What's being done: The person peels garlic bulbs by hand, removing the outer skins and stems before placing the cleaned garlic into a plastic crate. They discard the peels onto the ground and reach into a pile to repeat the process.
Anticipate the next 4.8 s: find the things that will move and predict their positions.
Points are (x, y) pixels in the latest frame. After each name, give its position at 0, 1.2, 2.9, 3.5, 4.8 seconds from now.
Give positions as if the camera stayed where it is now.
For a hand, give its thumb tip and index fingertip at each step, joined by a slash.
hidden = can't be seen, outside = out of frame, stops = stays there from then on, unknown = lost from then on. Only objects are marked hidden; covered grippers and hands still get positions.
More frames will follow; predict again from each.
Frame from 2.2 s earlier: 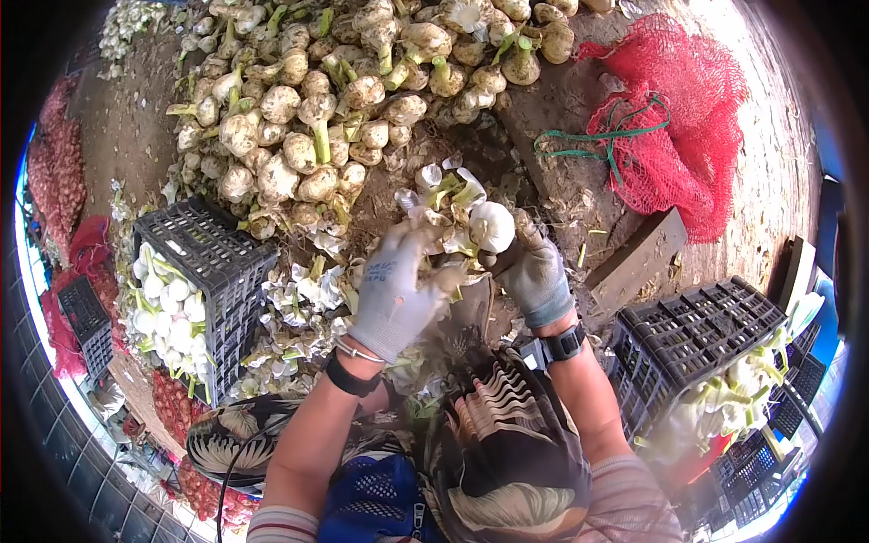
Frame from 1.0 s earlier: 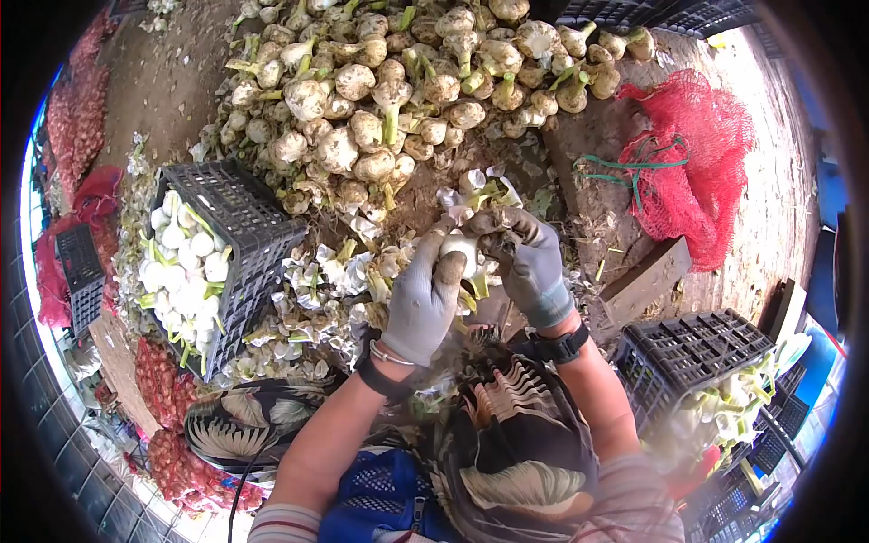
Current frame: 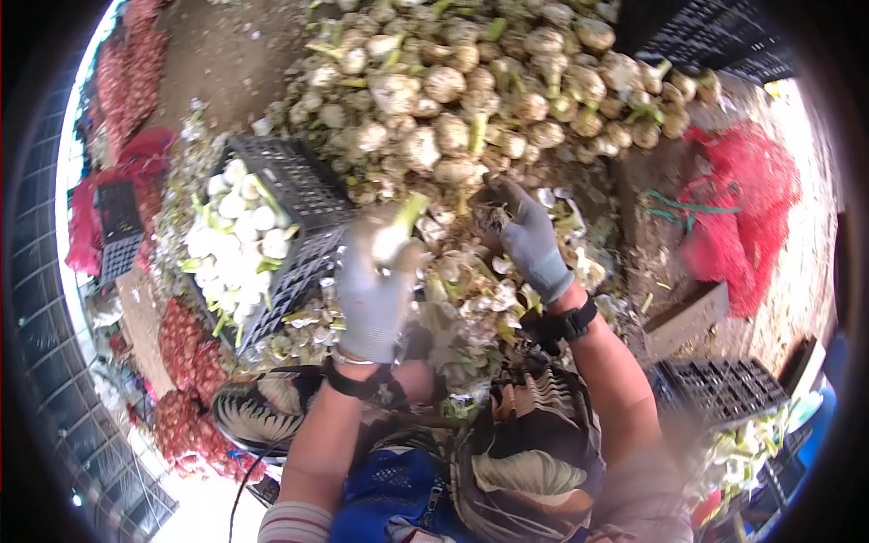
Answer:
garlic bulb: (458, 171) (479, 243) (537, 282) (572, 263) (595, 289)
left hand: (400, 245)/(379, 214) (466, 279)/(466, 218) (538, 254)/(539, 245) (486, 270)/(464, 248) (514, 233)/(531, 207)
right hand: (480, 217)/(489, 183) (523, 249)/(509, 224) (575, 280)/(570, 250) (632, 268)/(605, 257) (634, 276)/(623, 262)

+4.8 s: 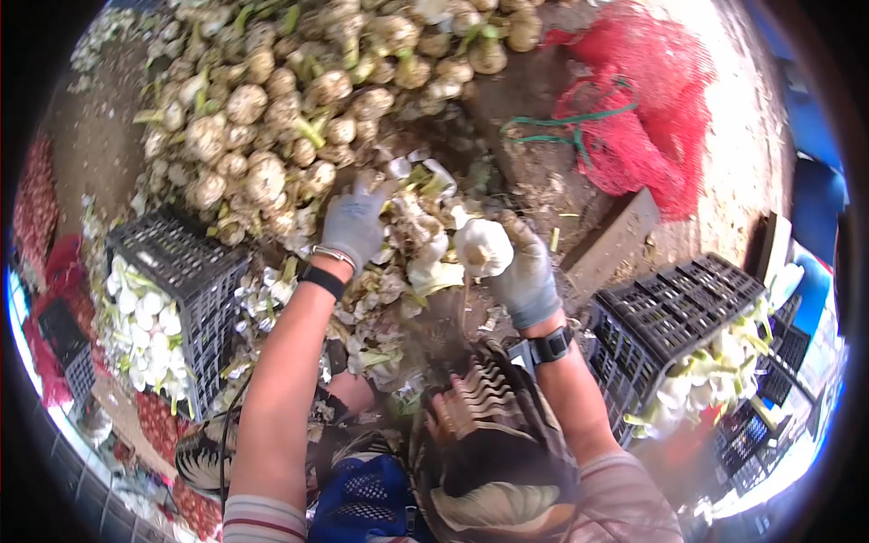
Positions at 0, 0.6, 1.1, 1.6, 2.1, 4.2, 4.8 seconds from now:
garlic bulb: (483, 247) (680, 401) (676, 394) (676, 394) hidden hidden hidden
garlic bulb: hidden (298, 304) (316, 402) (332, 489) (274, 493) (394, 390) (378, 436)
left hand: (373, 221)/(382, 186) (259, 299)/(295, 278) (310, 416)/(317, 380) (367, 522)/(311, 508) (288, 516)/(251, 476) (332, 452)/(334, 440) (277, 463)/(277, 450)
right hand: (512, 226)/(493, 214) (706, 461)/(719, 454) (712, 464)/(725, 457) (376, 472)/(362, 451) (312, 499)/(298, 488) (398, 397)/(397, 376) (409, 436)/(368, 407)

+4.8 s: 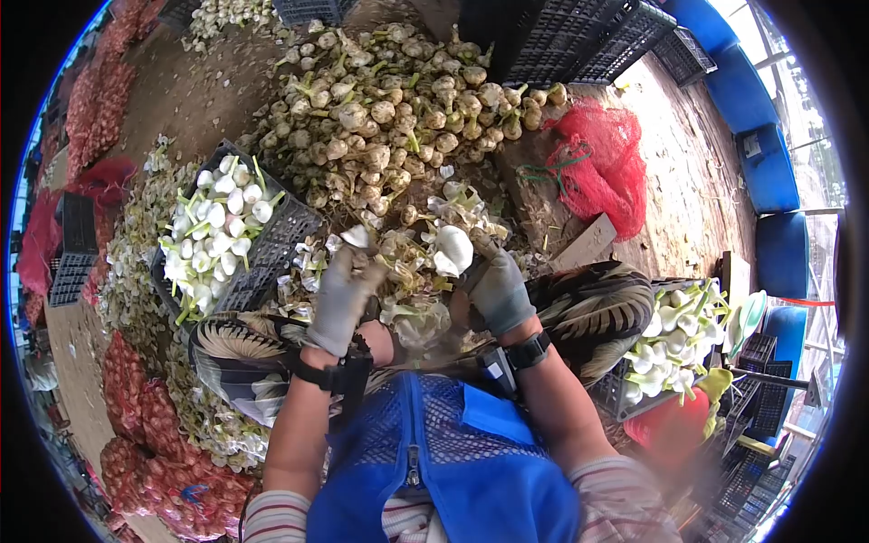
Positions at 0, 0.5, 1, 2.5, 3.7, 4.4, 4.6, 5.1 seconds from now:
garlic bulb: (454, 250) (465, 256) (574, 295) hidden hidden hidden hidden hidden
garlic bulb: hidden hidden hidden (347, 210) (390, 295) (437, 242) stops
left hand: (369, 257)/(373, 249) (420, 282)/(406, 263) (455, 265)/(450, 268) (360, 209)/(345, 197) (381, 290)/(397, 271) (386, 309)/(390, 289) (393, 287)/(381, 267) (406, 275)/(407, 271)
right hand: (481, 232)/(456, 221) (479, 243)/(462, 231) (580, 283)/(575, 267) (387, 204)/(381, 182) (414, 245)/(392, 216) (459, 220)/(455, 217) (463, 220)/(455, 222) (469, 209)/(462, 211)

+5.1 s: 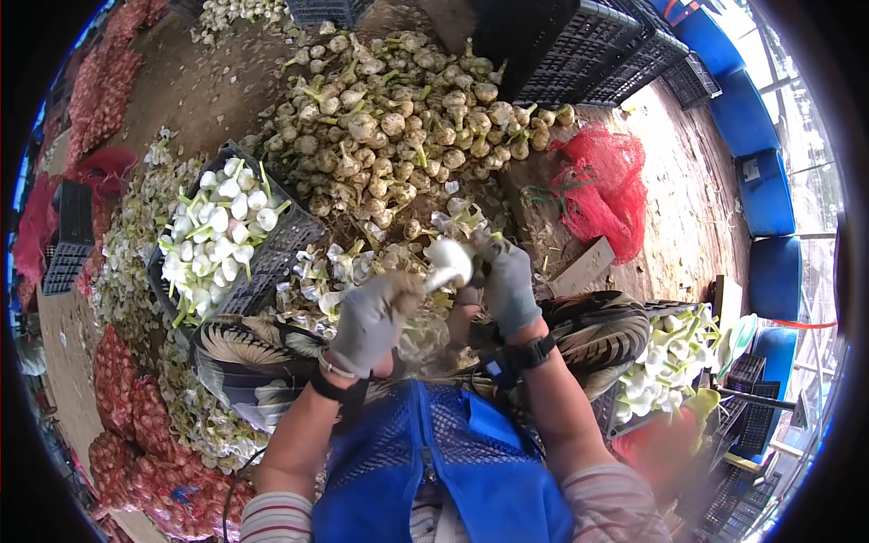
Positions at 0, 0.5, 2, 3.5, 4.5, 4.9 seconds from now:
garlic bulb: hidden hidden (380, 250) hidden (417, 264) (374, 297)
left hand: (418, 300)/(418, 296) (444, 299)/(433, 298) (379, 252)/(367, 249) (360, 281)/(352, 251) (356, 322)/(358, 313) (362, 293)/(367, 272)
right hand: (480, 235)/(472, 236) (490, 240)/(479, 238) (395, 235)/(394, 217) (381, 282)/(370, 276) (435, 259)/(419, 245) (388, 298)/(375, 282)

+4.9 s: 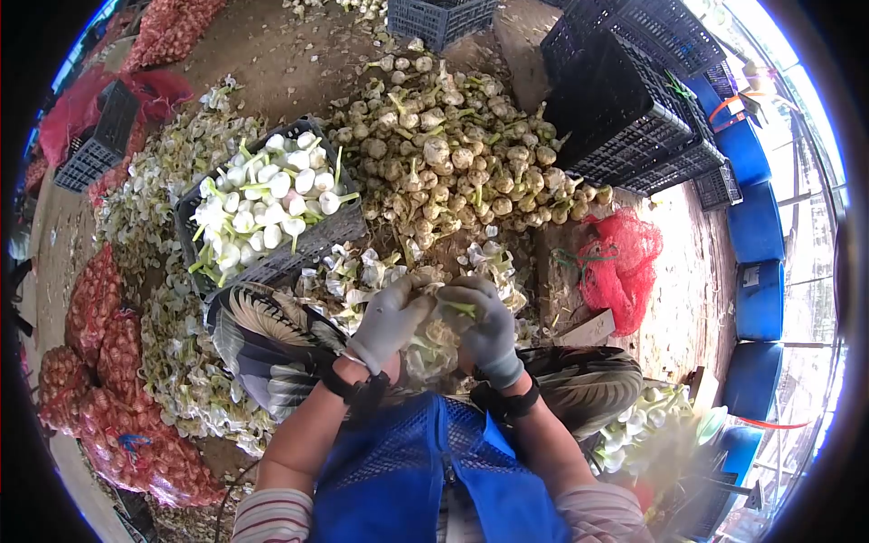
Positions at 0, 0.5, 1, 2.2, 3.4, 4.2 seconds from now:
garlic bulb: hidden hidden hidden hidden (422, 221) (418, 270)
left hand: (424, 298)/(431, 282) (421, 301)/(436, 285) (424, 311)/(432, 300) (435, 332)/(432, 312) (416, 239)/(416, 199) (431, 281)/(417, 245)
right hand: (453, 308)/(448, 291) (447, 321)/(443, 303) (457, 315)/(454, 301) (470, 286)/(463, 280) (450, 228)/(442, 217) (443, 274)/(434, 264)

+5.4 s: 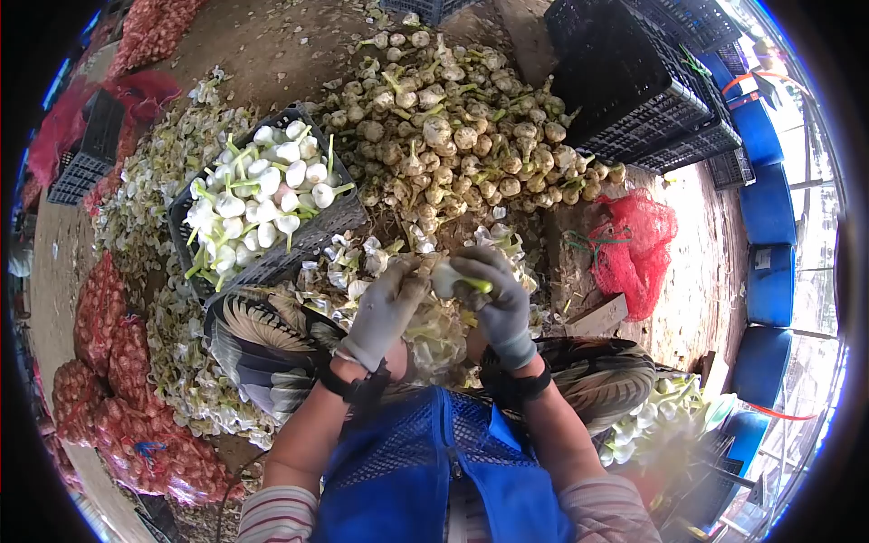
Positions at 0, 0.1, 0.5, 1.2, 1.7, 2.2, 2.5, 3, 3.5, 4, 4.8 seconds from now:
garlic bulb: (445, 280) (437, 283) (447, 298) (451, 279) (465, 278) (406, 254) (293, 218) hidden hidden hidden hidden
garlic bulb: hidden hidden hidden hidden hidden hidden hidden (441, 202) (411, 248) (408, 270) (425, 323)
left hand: (420, 286)/(423, 270) (420, 283)/(429, 261) (425, 296)/(428, 289) (440, 305)/(432, 302) (420, 285)/(414, 267) (395, 283)/(387, 236) (287, 219)/(299, 205) (390, 230)/(383, 210) (433, 259)/(410, 225) (418, 278)/(410, 246) (415, 296)/(436, 298)
right hand: (462, 285)/(458, 262) (455, 290)/(451, 269) (465, 284)/(458, 272) (483, 264)/(475, 264) (469, 281)/(453, 268) (434, 244)/(427, 243) (409, 219)/(404, 209) (455, 204)/(452, 201) (429, 233)/(426, 229) (433, 264)/(427, 256) (441, 292)/(420, 270)

